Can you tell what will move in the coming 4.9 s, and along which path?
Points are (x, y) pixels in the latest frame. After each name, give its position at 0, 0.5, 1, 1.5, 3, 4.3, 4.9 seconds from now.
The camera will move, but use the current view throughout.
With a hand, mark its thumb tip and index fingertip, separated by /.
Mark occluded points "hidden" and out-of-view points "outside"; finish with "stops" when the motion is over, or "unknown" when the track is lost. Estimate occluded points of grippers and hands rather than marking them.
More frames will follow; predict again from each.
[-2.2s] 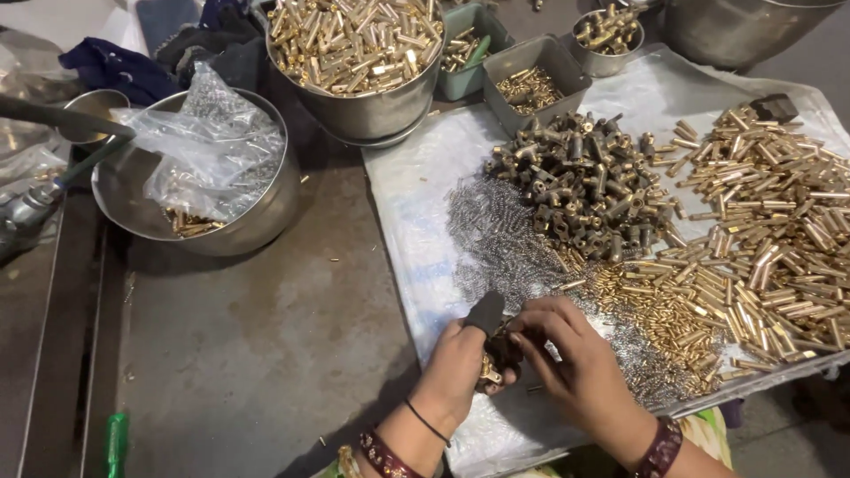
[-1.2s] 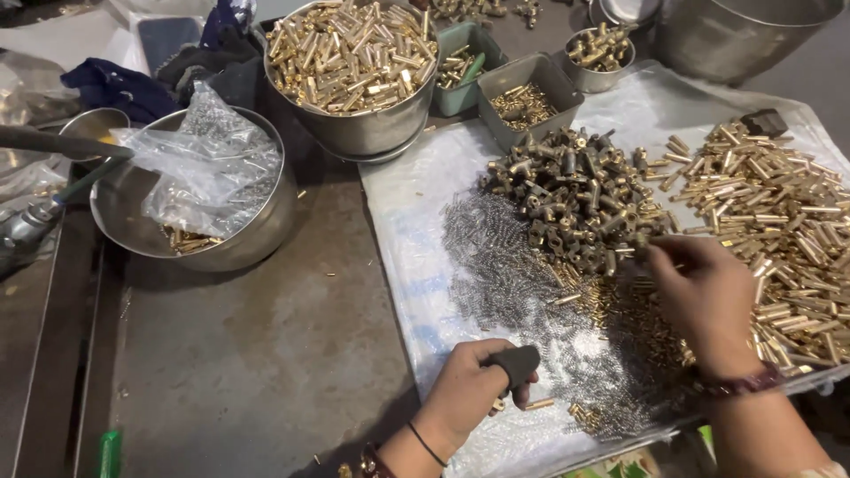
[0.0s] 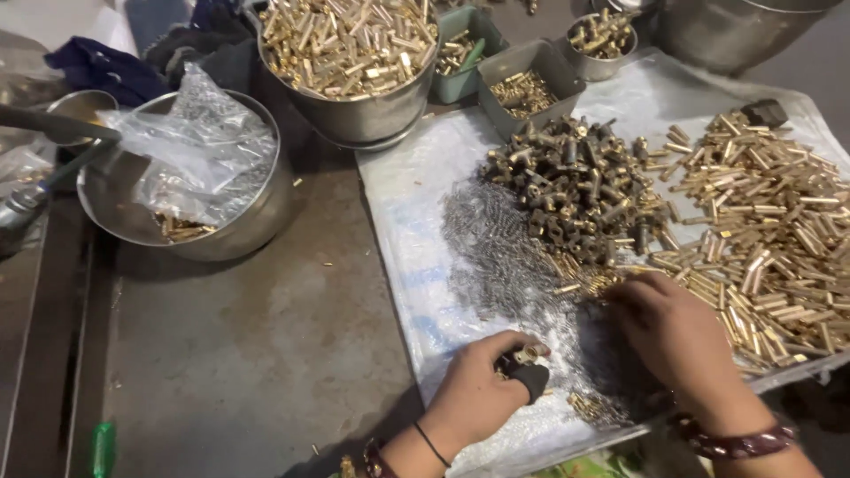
brass valve body: (523, 357) (512, 351) (519, 356) (512, 345) (490, 327) (520, 378) (514, 371)
left hand: (540, 372)/(545, 356) (532, 364)/(534, 350) (537, 366)/(532, 356) (528, 368)/(545, 350) (512, 344)/(526, 326) (520, 352)/(537, 364) (508, 318)/(538, 361)
right hand: (617, 319)/(610, 294) (586, 328)/(586, 307) (587, 332)/(591, 311) (574, 338)/(563, 324) (686, 466)/(668, 419) (545, 359)/(540, 338) (535, 351)/(528, 327)

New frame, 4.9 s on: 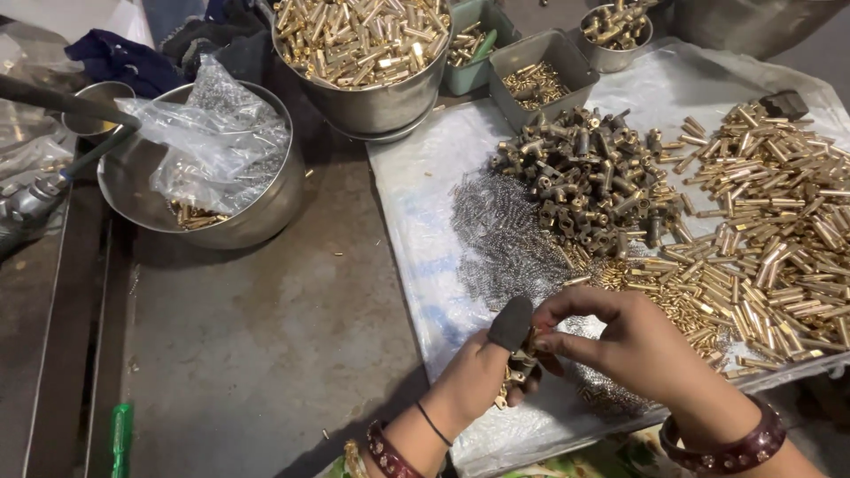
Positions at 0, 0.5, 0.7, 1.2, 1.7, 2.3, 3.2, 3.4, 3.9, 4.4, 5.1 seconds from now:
brass valve body: (505, 390) (499, 382) hidden hidden hidden hidden (491, 378) (489, 378) (492, 382) (502, 385) (277, 334)
brass valve body: (521, 362) (518, 349) (515, 345) (509, 336) (528, 338) (545, 356) (515, 342) (503, 344) (506, 346) (517, 367) (202, 372)
left hand: (515, 310)/(545, 353) (503, 305)/(540, 347) (506, 323)/(530, 336) (532, 347)/(535, 339) (542, 359)/(547, 335) (552, 380)/(567, 355) (511, 314)/(530, 350) (500, 306)/(525, 343) (495, 302)/(521, 337) (517, 329)/(538, 348) (380, 309)/(379, 270)
right hand: (542, 343)/(535, 319) (569, 322)/(558, 304) (611, 288)/(608, 259) (683, 239)/(702, 234) (582, 350)/(571, 334) (585, 327)/(573, 311) (609, 317)/(600, 297) (597, 312)/(596, 299) (538, 349)/(540, 327) (533, 361)/(544, 344) (669, 215)/(678, 199)

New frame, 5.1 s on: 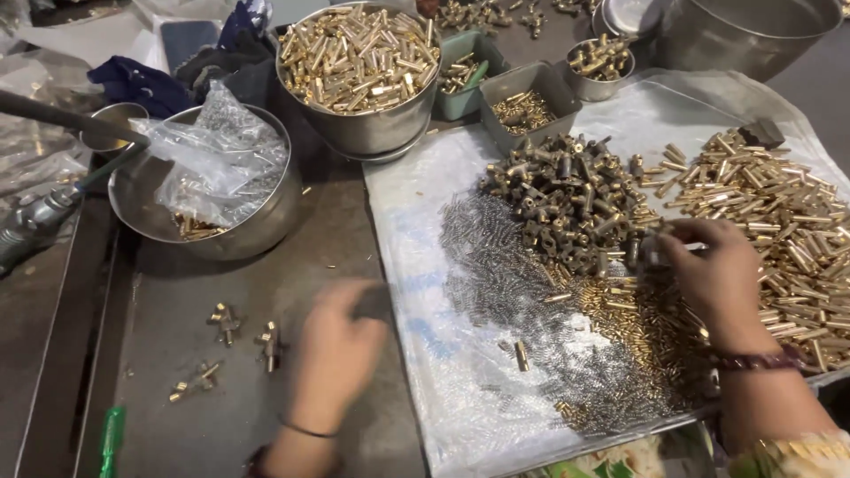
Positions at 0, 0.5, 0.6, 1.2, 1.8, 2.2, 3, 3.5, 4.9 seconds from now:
dark brass valve body: (647, 252) (469, 312) (467, 310) (510, 354) (516, 365) (468, 317) (490, 337) (524, 361) (506, 364)
left hand: (376, 327)/(377, 289) (481, 331)/(483, 303) (476, 331)/(477, 301) (512, 378)/(536, 352) (508, 384)/(526, 351) (482, 337)/(496, 314) (499, 357)/(512, 336) (518, 387)/(538, 361) (511, 337)/(525, 373)
right hand: (662, 244)/(671, 228) (508, 402)/(502, 382) (505, 403)/(499, 390) (567, 355)/(562, 339) (542, 379)/(535, 360) (547, 346)/(549, 323) (540, 369)/(537, 332) (553, 341)/(544, 329) (622, 345)/(612, 323)

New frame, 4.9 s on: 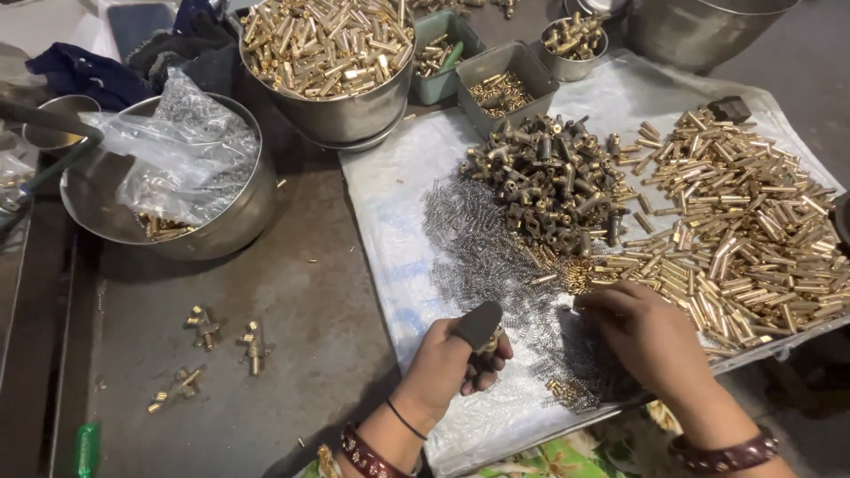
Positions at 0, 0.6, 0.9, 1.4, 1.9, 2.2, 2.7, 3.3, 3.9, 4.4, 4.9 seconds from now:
short brass rod: hidden hidden hidden hidden hidden hidden (540, 292) (422, 181) stops
left hand: (491, 319)/(506, 353) (479, 310)/(503, 347) (483, 313)/(504, 347) (468, 297)/(493, 347) (471, 307)/(487, 348) (470, 315)/(490, 351) (482, 315)/(505, 351) (482, 324)/(500, 340) (495, 359)/(514, 342) (499, 370)/(506, 347) (523, 373)/(524, 363)
right hand: (597, 320)/(587, 300) (611, 306)/(602, 279) (586, 317)/(583, 302) (530, 345)/(523, 326) (501, 352)/(503, 334) (507, 349)/(509, 334) (536, 316)/(534, 299) (593, 202)/(592, 186) (625, 232)/(626, 211) (524, 332)/(511, 321) (527, 341)/(516, 330)

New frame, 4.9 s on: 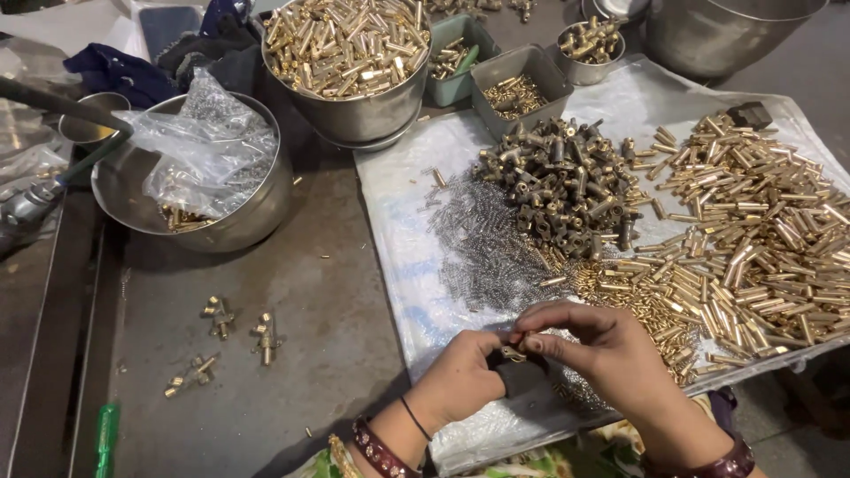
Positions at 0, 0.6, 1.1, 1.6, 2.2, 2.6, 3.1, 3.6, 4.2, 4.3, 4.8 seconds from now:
dark brass valve body: (511, 353) (539, 423) (506, 380) (476, 342) (482, 352) hidden hidden hidden hidden hidden hidden
dark brass valve body: (624, 232) (624, 232) (624, 232) (624, 232) (624, 232) (609, 251) (534, 301) (490, 306) (441, 311) (428, 297) (476, 323)
left hand: (532, 375)/(533, 365) (558, 439)/(562, 423) (524, 356)/(530, 379) (469, 298)/(486, 342) (481, 312)/(493, 346) (485, 323)/(492, 352) (503, 348)/(516, 320) (471, 323)/(492, 304) (481, 311)/(483, 283) (460, 298)/(461, 274) (495, 332)/(496, 309)
right hand: (537, 343)/(526, 332) (488, 330)/(484, 314) (513, 300)/(511, 287) (504, 347)/(500, 330) (499, 346)/(498, 330) (614, 234)/(622, 220) (575, 292)/(575, 260) (524, 325)/(516, 301) (516, 303)/(510, 281) (499, 334)/(494, 317) (523, 335)/(515, 308)

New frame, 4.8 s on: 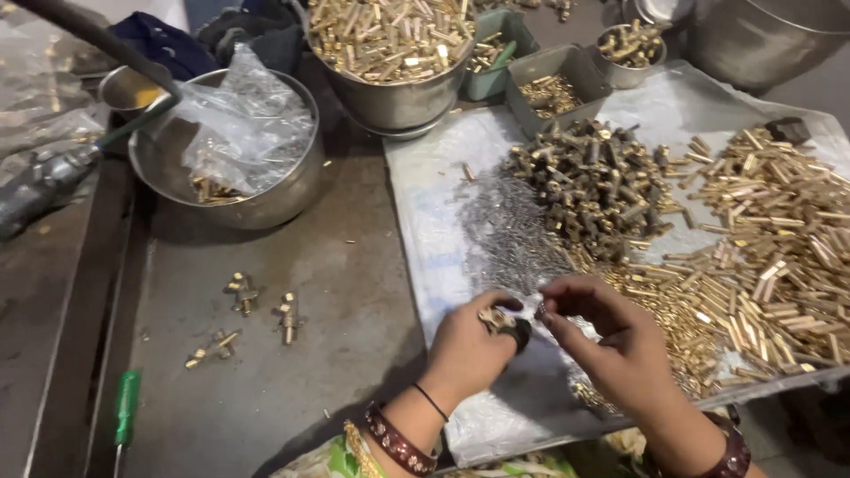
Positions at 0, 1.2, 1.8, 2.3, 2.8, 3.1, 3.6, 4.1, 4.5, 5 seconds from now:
dark brass valve body: hidden hidden hidden (507, 383) (494, 362) (495, 378) (490, 368) (500, 374) (497, 370) (493, 359)
dark brass valve body: (497, 319) (506, 328) (536, 341) (539, 370) (511, 344) (522, 349) (507, 344) (513, 346) hidden hidden
dark brass valve body: hidden hidden hidden hidden hidden hidden hidden hidden (634, 254) (513, 310)
left hand: (512, 330)/(514, 306) (511, 344)/(525, 338) (524, 368)/(545, 351) (532, 355)/(548, 364) (510, 318)/(522, 341) (517, 317)/(534, 353) (499, 306)/(512, 340) (513, 310)/(526, 350) (513, 318)/(523, 347) (503, 318)/(524, 304)
right hand: (543, 334)/(535, 307) (634, 286)/(638, 273) (566, 325)/(554, 311) (554, 355)/(542, 333) (606, 324)/(598, 309) (595, 320)/(594, 306) (528, 347)/(523, 327) (554, 327)/(558, 316) (638, 261)/(650, 248) (607, 317)/(605, 303)

